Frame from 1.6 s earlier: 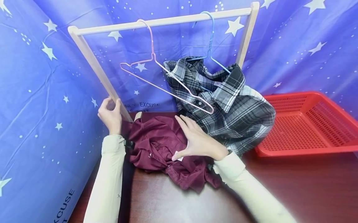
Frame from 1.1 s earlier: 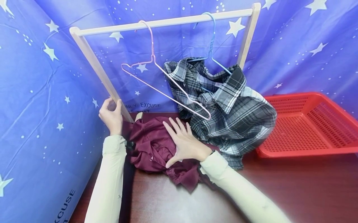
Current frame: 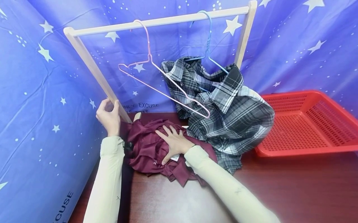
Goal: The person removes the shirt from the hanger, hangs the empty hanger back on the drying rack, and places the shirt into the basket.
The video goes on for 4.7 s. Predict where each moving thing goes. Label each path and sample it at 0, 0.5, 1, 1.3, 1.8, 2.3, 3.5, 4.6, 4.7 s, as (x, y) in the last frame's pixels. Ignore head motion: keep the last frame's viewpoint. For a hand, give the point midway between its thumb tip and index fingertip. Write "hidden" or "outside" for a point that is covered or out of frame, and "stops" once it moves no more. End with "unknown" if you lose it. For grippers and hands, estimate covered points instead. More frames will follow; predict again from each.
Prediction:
maroon shirt: (166, 151) (166, 152) (167, 153) (166, 154) (166, 154) (166, 155) (176, 160) (199, 164) (202, 164)
right hand: (163, 147) (162, 151) (164, 151) (164, 151) (164, 150) (165, 147) (184, 146) (220, 144) (224, 143)

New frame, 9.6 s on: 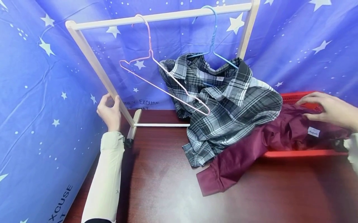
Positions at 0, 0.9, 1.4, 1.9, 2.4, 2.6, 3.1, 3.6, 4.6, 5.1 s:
maroon shirt: (288, 133) (288, 133) (288, 133) (293, 130) (300, 128) (302, 127) (305, 130) (305, 130) (321, 115) (312, 120)
right hand: (308, 112) (294, 130) (267, 142) (253, 155) (262, 143) (279, 133) (319, 105) (303, 106) (337, 71) unknown

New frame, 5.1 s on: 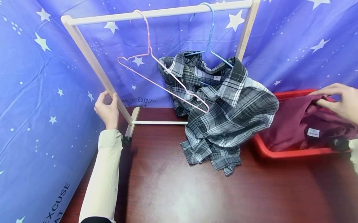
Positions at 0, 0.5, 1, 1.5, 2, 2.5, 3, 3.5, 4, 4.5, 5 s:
left hand: (117, 92) (116, 91) (116, 91) (116, 91) (116, 91) (117, 91) (117, 92) (117, 91) (117, 94) (119, 99) (121, 97)

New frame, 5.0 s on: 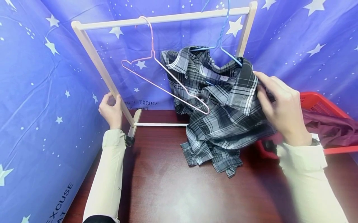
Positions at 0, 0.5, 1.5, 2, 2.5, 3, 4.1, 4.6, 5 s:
black and gray plaid shirt: (224, 108) (223, 108) (219, 120) (216, 124) (213, 127) (208, 130) (202, 136) stops
blue wire hanger: (219, 47) (218, 48) (217, 70) (214, 80) (209, 89) (205, 98) (196, 117) (196, 118) (196, 120)
left hand: (120, 93) (120, 87) (120, 87) (120, 87) (120, 87) (120, 87) (120, 86) (118, 93) (142, 110)
right hand: (264, 79) (264, 80) (257, 98) (253, 105) (248, 112) (243, 120) (236, 135) stops

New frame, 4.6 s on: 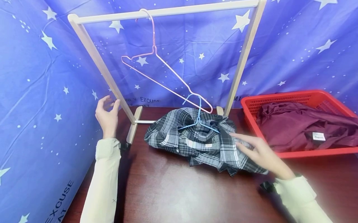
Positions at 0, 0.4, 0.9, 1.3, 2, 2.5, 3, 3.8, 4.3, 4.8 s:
black and gray plaid shirt: (203, 141) (202, 142) (201, 143) (200, 143) (197, 145) (195, 146) stops
blue wire hanger: (198, 123) (198, 125) (197, 126) (195, 128) (194, 131) (191, 131) (190, 130) (192, 131) (190, 131) (188, 130)
left hand: (118, 97) (143, 114) (173, 140) (177, 139) (184, 139) (190, 136) (190, 133) (191, 135) (190, 134) (187, 133)
right hand: (239, 140) (239, 142) (238, 143) (238, 144) (236, 145) (232, 145) (231, 144) (214, 146) (222, 144) (229, 144)

